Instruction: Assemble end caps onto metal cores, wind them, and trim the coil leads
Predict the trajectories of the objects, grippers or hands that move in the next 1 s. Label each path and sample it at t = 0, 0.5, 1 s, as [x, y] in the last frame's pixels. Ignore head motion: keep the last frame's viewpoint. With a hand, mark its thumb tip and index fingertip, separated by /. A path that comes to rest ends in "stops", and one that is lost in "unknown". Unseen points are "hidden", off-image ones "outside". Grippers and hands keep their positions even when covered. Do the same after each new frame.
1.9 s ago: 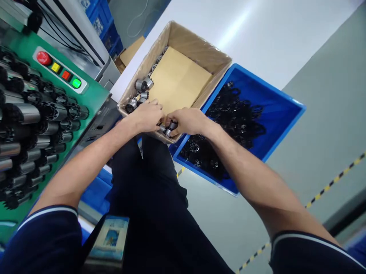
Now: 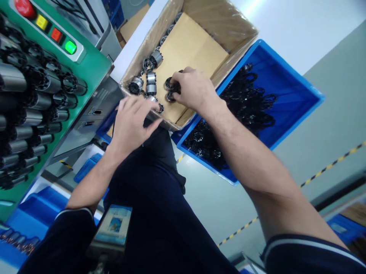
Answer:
bunch of black-capped metal cores: [173, 88] [44, 169] hidden
left hand: [159, 116]/[157, 111] outside/[4, 208] outside

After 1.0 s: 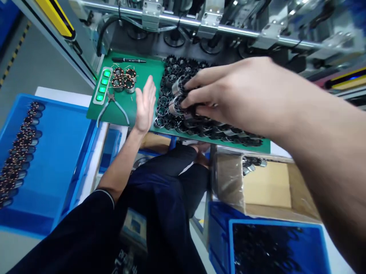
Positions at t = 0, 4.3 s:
left hand: [133, 89]/[151, 76] [242, 184]/[243, 180]
right hand: [188, 110]/[188, 106] [256, 190]/[261, 190]

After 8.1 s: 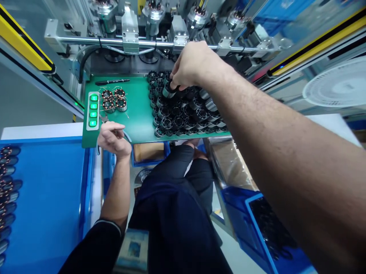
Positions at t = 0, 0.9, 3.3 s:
bunch of black-capped metal cores: [171, 88] [223, 92] hidden
bunch of black-capped metal cores: [237, 145] [237, 145] [186, 100]
left hand: [102, 130]/[122, 129] [125, 103]/[133, 115] [176, 181]/[178, 178]
right hand: [166, 87]/[172, 82] [236, 93]/[230, 88] [181, 93]/[182, 100]

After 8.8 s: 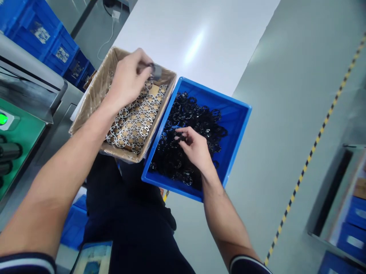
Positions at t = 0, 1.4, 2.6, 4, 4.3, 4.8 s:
silver cylindrical metal core: [153, 72] outside outside outside outside outside
black plastic end cap: [188, 141] outside outside outside outside outside

